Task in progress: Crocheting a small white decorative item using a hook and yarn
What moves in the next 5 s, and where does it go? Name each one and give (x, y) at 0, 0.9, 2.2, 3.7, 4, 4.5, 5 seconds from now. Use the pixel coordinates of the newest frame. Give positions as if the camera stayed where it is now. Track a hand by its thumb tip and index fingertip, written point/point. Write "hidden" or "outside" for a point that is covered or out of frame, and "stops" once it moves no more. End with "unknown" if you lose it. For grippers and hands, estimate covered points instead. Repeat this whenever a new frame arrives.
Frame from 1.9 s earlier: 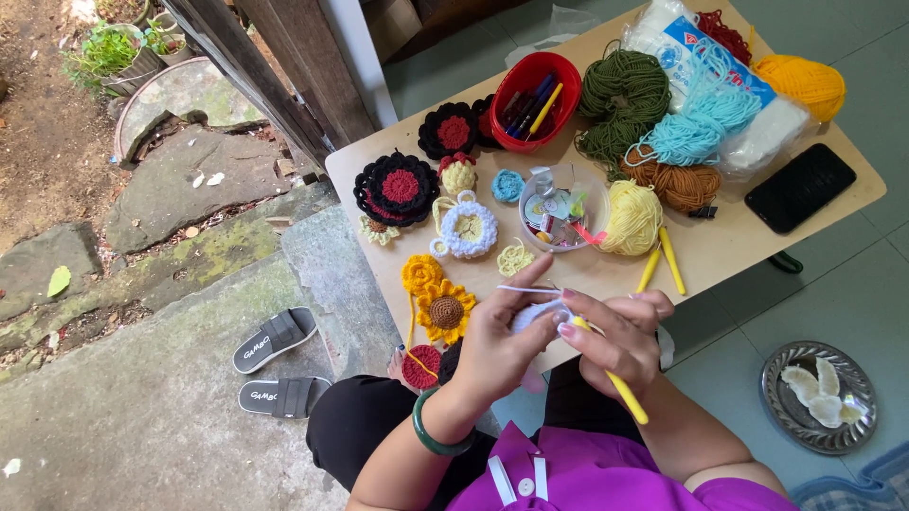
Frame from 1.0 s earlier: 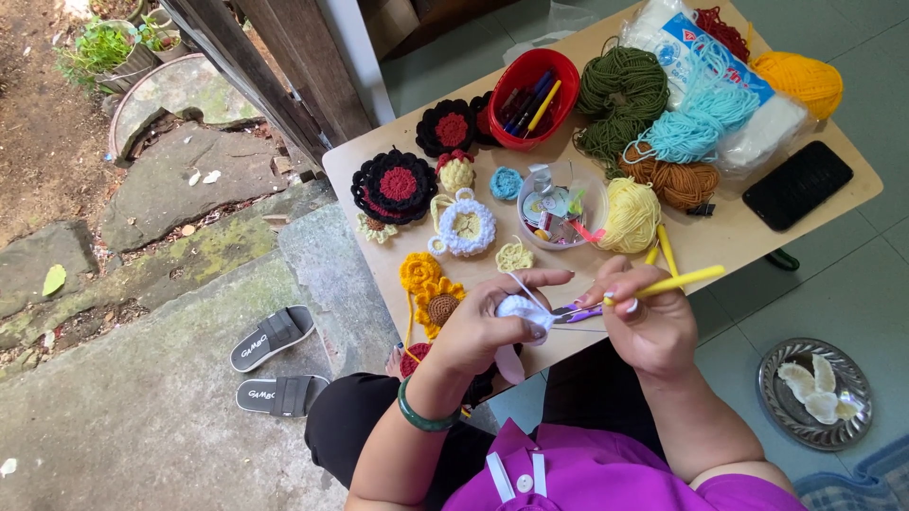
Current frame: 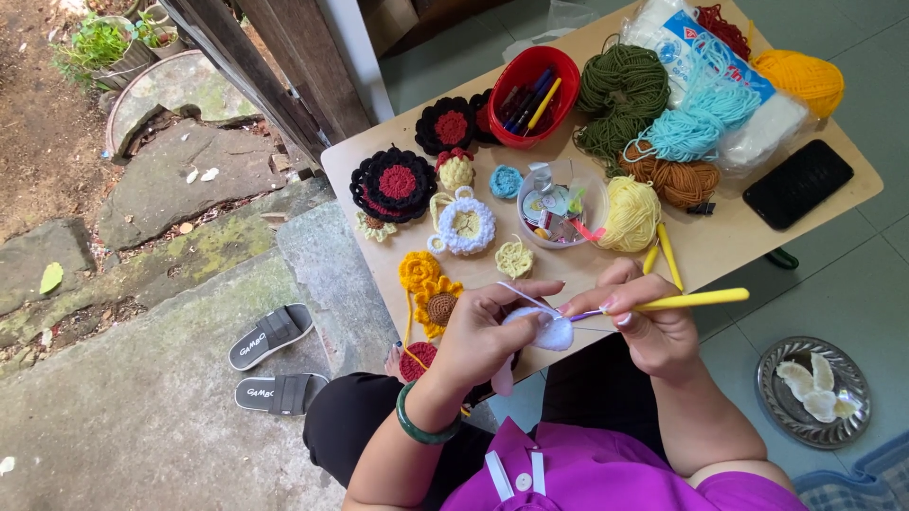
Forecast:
yellow-handled crochet hook: (660, 304) (650, 349) (649, 330) (651, 300) (649, 327) (633, 356) (644, 325)
small white crochet piece: (543, 328) (554, 342) (540, 319) (543, 326) (542, 315) (551, 332) (556, 323)
left hand: (545, 324)/(552, 290) (556, 337)/(561, 266) (551, 327)/(547, 264) (544, 320)/(551, 280) (539, 305)/(541, 268) (550, 324)/(559, 275) (561, 317)/(571, 279)
right hand: (621, 320)/(606, 320) (600, 346)/(591, 347) (611, 330)/(601, 329) (623, 312)/(610, 315) (601, 323)/(586, 319) (586, 342)/(579, 345) (611, 324)/(594, 320)

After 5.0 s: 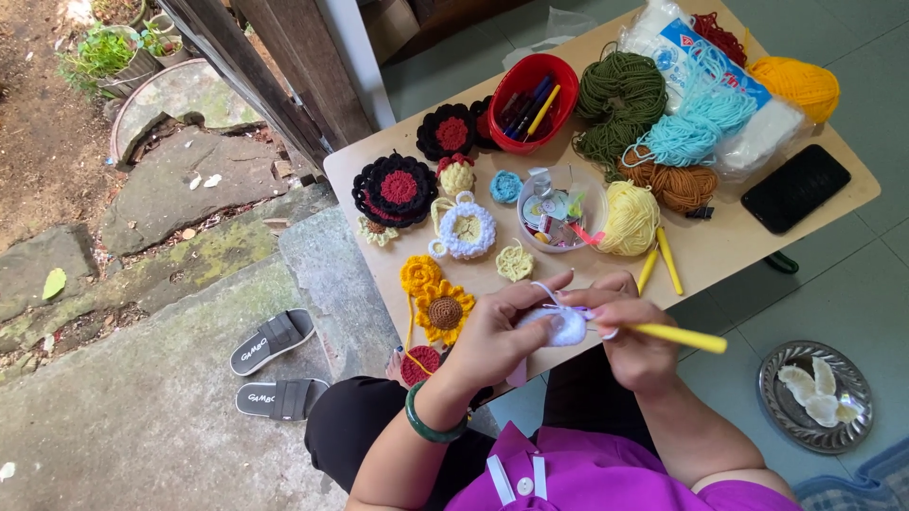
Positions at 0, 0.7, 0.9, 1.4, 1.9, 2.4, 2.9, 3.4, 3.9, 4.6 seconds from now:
yellow-handled crochet hook: (642, 328) (645, 336) (646, 334) (658, 312) (648, 298) (631, 291) (624, 295) (631, 292) (644, 311) (641, 324)
small white crochet piece: (555, 326) (549, 319) (543, 319) (530, 322) (558, 307) (556, 317) (544, 322) (535, 328) (530, 325) (538, 330)
left hand: (560, 321)/(570, 283) (563, 323)/(555, 268) (559, 325)/(554, 272) (550, 338)/(561, 284) (561, 316)/(574, 299) (549, 314)/(554, 280) (546, 318)/(545, 278) (533, 320)/(539, 288) (531, 316)/(541, 288) (534, 323)/(545, 291)
right hand: (609, 327)/(593, 323) (605, 331)/(594, 332) (609, 335)/(599, 333) (628, 320)/(620, 318) (620, 303)/(608, 300) (610, 296)/(597, 295) (598, 302)/(587, 301) (607, 304)/(595, 307) (600, 323)/(588, 321) (611, 332)/(602, 331)

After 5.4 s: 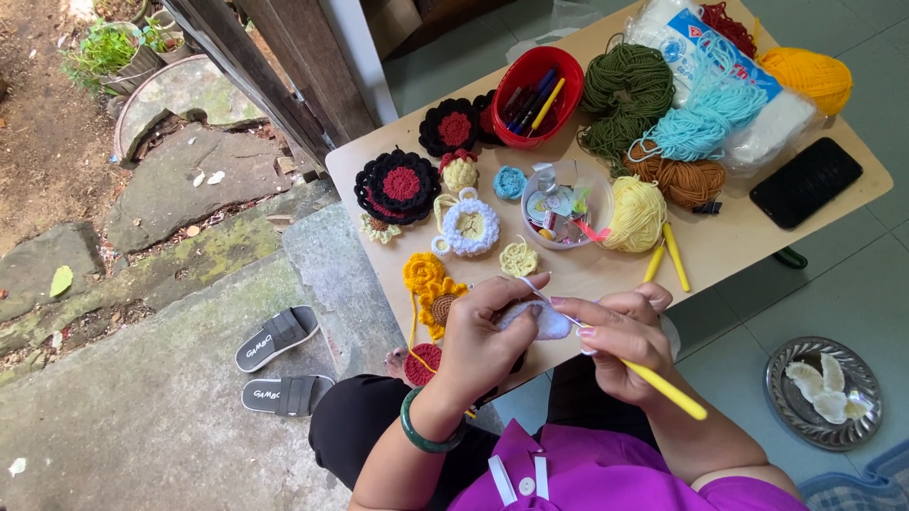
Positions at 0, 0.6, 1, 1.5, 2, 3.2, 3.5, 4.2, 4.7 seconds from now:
yellow-handled crochet hook: (635, 366) (630, 358) (669, 301) (618, 361) (653, 333) (634, 315) (623, 280) (640, 290) (657, 319)
small white crochet piece: (540, 319) (558, 324) (555, 319) (549, 308) (551, 319) (528, 324) (548, 314) (547, 321) (543, 321)
left hand: (537, 310)/(546, 279) (556, 321)/(559, 283) (555, 311)/(559, 274) (564, 310)/(553, 264) (558, 330)/(562, 277) (523, 317)/(518, 264) (545, 322)/(534, 257) (548, 314)/(545, 251) (538, 313)/(532, 246)
right hand: (586, 355)/(581, 341) (587, 335)/(581, 341) (642, 306)/(624, 301) (582, 328)/(567, 337) (608, 332)/(598, 329) (591, 327)/(583, 318) (594, 285)/(583, 280) (609, 296)/(596, 296) (608, 322)/(598, 317)

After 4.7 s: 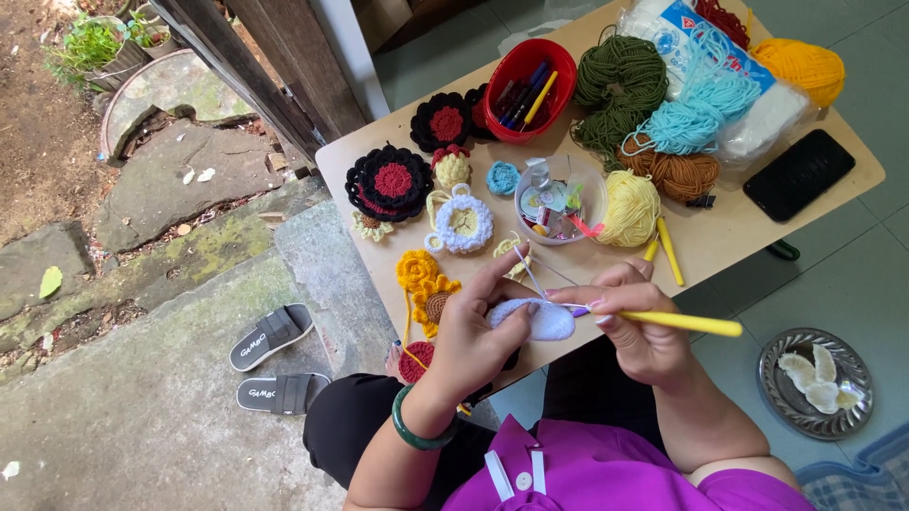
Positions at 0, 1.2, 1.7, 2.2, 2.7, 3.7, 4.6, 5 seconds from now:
yellow-handled crochet hook: (650, 317) (671, 340) (686, 338) (636, 368) (658, 342) (599, 361) (648, 312) (636, 318)
small white crochet piece: (537, 319) (566, 327) (579, 362) (562, 326) (562, 330) (546, 317) (525, 322) (558, 326)
left hand: (531, 311)/(525, 244) (548, 338)/(531, 258) (541, 315)/(560, 288) (566, 328)/(531, 255) (553, 329)/(550, 251) (566, 322)/(545, 255) (532, 337)/(550, 264) (578, 333)/(572, 263)
right hand: (602, 320)/(592, 315) (622, 349)/(609, 340) (642, 360)/(626, 355) (600, 340)/(593, 334) (607, 346)/(596, 331) (569, 338)/(560, 351) (626, 322)/(611, 316) (606, 322)/(590, 316)

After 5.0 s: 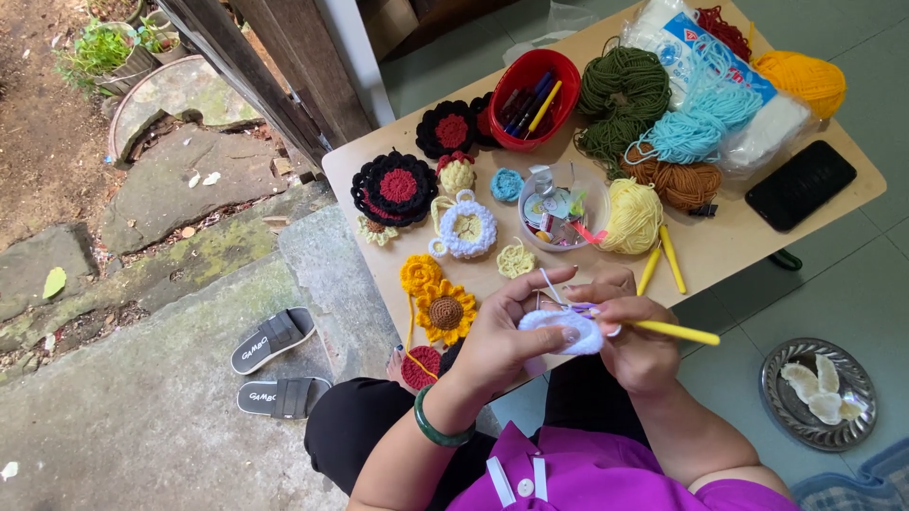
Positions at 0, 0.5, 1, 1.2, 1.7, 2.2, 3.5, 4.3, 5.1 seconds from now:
yellow-handled crochet hook: (639, 324) (644, 296) (664, 329) (655, 344) (638, 356) (646, 331) (642, 298) (652, 299) (635, 371)
small white crochet piece: (561, 331) (565, 330) (554, 329) (556, 323) (560, 332) (558, 333) (555, 333) (561, 346) (548, 316)
left hand: (581, 338)/(575, 269) (557, 321)/(556, 261) (545, 317)/(544, 263) (553, 315)/(548, 262) (568, 334)/(563, 270) (556, 322)/(546, 253) (564, 339)/(573, 279) (558, 331)/(560, 282) (558, 311)/(544, 266)
right hand: (609, 327)/(593, 321) (628, 302)/(615, 300) (621, 330)/(608, 321) (610, 343)/(605, 327) (589, 334)/(585, 345) (608, 329)/(596, 328) (628, 306)/(623, 301) (634, 308)/(622, 311) (587, 353)/(593, 341)

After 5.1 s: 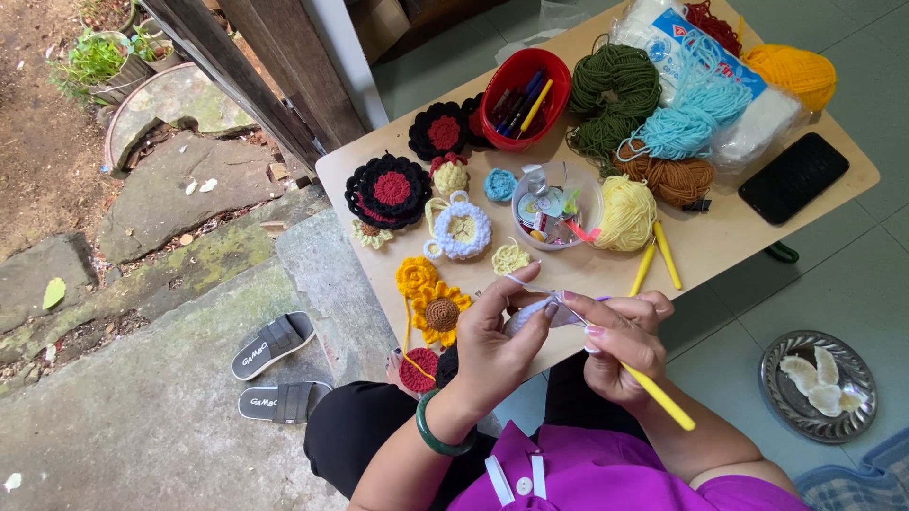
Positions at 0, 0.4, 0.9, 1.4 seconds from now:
yellow-handled crochet hook: (631, 369) (625, 360) (645, 328) (629, 351)
small white crochet piece: (543, 315) (557, 329) (557, 328) (548, 328)
left hand: (553, 311)/(538, 265) (569, 330)/(564, 275) (549, 316)/(547, 262) (565, 333)/(565, 271)
right hand: (582, 352)/(588, 339) (587, 338)/(577, 342) (613, 326)/(598, 326) (612, 345)/(593, 348)

